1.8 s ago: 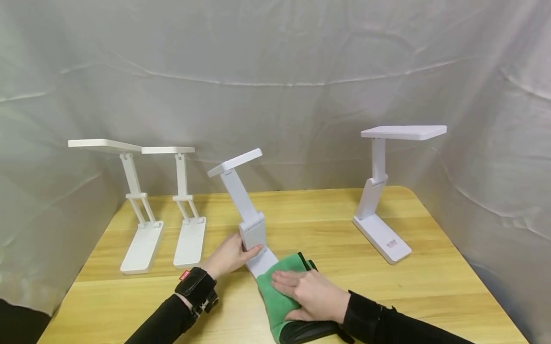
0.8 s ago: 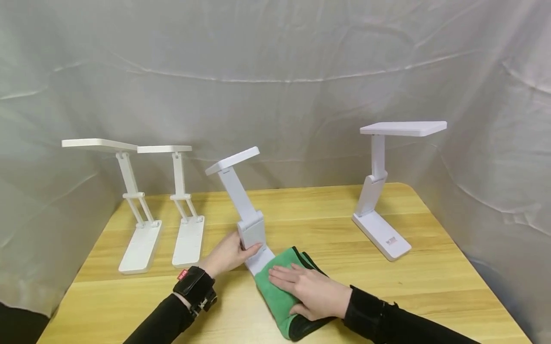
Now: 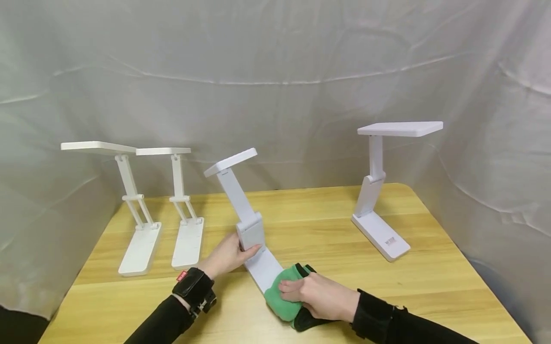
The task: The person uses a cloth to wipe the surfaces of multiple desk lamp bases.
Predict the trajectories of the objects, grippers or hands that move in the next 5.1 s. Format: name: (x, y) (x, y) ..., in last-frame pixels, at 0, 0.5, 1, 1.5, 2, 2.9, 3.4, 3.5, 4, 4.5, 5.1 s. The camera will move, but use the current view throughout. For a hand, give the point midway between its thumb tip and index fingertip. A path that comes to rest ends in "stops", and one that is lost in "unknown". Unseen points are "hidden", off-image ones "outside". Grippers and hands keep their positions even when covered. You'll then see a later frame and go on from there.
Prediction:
green cloth with black trim: (291, 296) (289, 296) (288, 297) (286, 297) (297, 306) (323, 284) (318, 288) (318, 288) (312, 287) (315, 285) (334, 286)
pale lavender folding desk lamp: (249, 223) (249, 222) (249, 223) (249, 222) (249, 223) (250, 222) (238, 209) (233, 204) (232, 189) stops
left hand: (260, 240) (259, 240) (260, 240) (259, 241) (260, 239) (274, 294) (262, 284) (257, 277) (251, 259) (254, 255) (290, 221)
right hand: (288, 299) (285, 299) (282, 298) (279, 299) (297, 301) (320, 257) (313, 264) (312, 263) (310, 262) (312, 260) (334, 261)

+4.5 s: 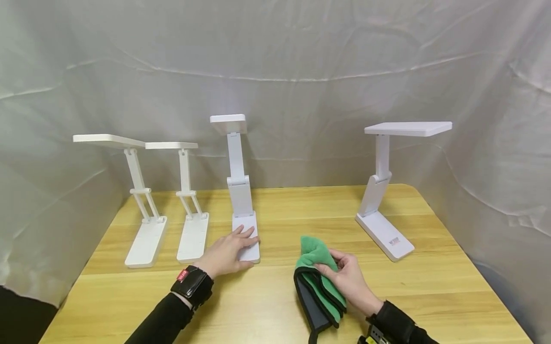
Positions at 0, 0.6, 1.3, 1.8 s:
green cloth with black trim: (319, 283) (337, 284) (368, 285) (371, 283)
pale lavender folding desk lamp: (378, 183) (378, 183) (381, 182) (365, 185)
left hand: (259, 252) (295, 219) (378, 175) (363, 188)
right hand: (316, 258) (338, 259) (373, 260) (375, 260)

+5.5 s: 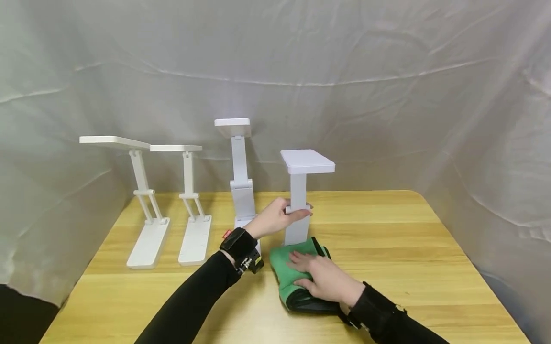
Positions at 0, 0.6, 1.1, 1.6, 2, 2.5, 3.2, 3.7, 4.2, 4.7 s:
green cloth with black trim: (300, 276) (300, 280) (300, 274) (301, 271) (301, 298) (297, 290) (310, 298) (299, 280) (298, 274) (305, 278)
right hand: (292, 275) (295, 279) (292, 272) (296, 270) (297, 299) (295, 286) (307, 296) (295, 281) (291, 273) (299, 275)

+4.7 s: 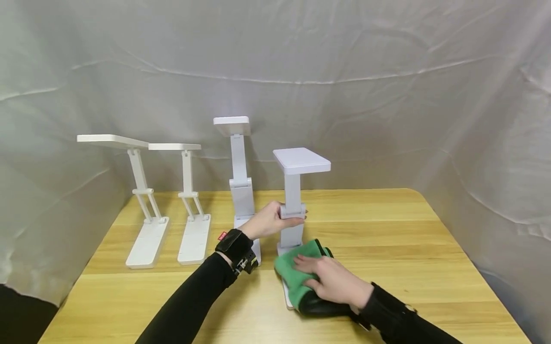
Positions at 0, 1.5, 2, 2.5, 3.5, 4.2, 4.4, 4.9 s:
green cloth with black trim: (305, 277) (293, 278) (302, 294) (306, 293) (306, 294) (310, 277) (316, 299) (315, 286)
left hand: (305, 220) (304, 220) (305, 220) (305, 221) (303, 223) (299, 235) stops
right hand: (298, 275) (286, 277) (294, 292) (298, 288) (304, 296) (304, 261) (308, 278) (309, 267)

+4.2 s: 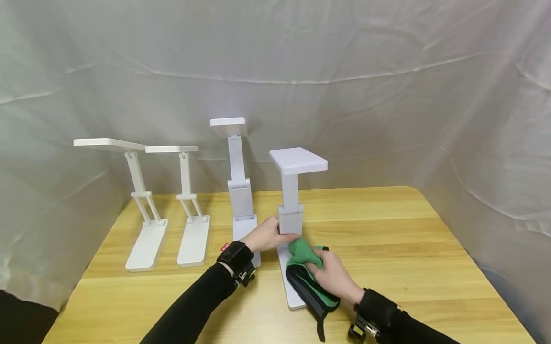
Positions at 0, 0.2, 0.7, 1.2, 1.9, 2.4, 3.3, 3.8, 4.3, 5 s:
green cloth with black trim: (310, 277) (316, 299) (315, 286) (311, 276) (314, 281) (311, 272) (325, 299) (316, 279) (314, 283) (311, 289)
right hand: (304, 260) (308, 277) (308, 266) (306, 257) (308, 262) (306, 253) (316, 276) (311, 263) unknown

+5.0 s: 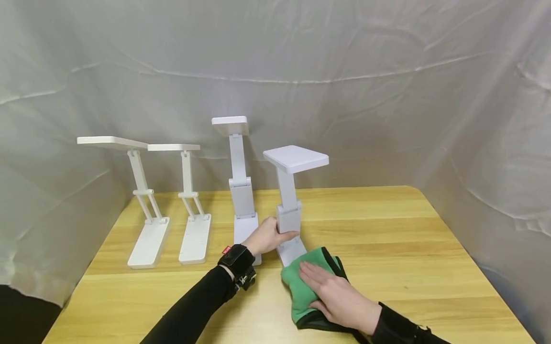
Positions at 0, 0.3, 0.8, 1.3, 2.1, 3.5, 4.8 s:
green cloth with black trim: (312, 288) (317, 286) (316, 289) (326, 282) (320, 261) (324, 253) (327, 253)
left hand: (298, 230) (298, 229) (298, 230) (297, 233) (303, 218) (302, 220) (302, 225)
right hand: (306, 288) (315, 290) (316, 293) (316, 279) (310, 255) (313, 255) (316, 258)

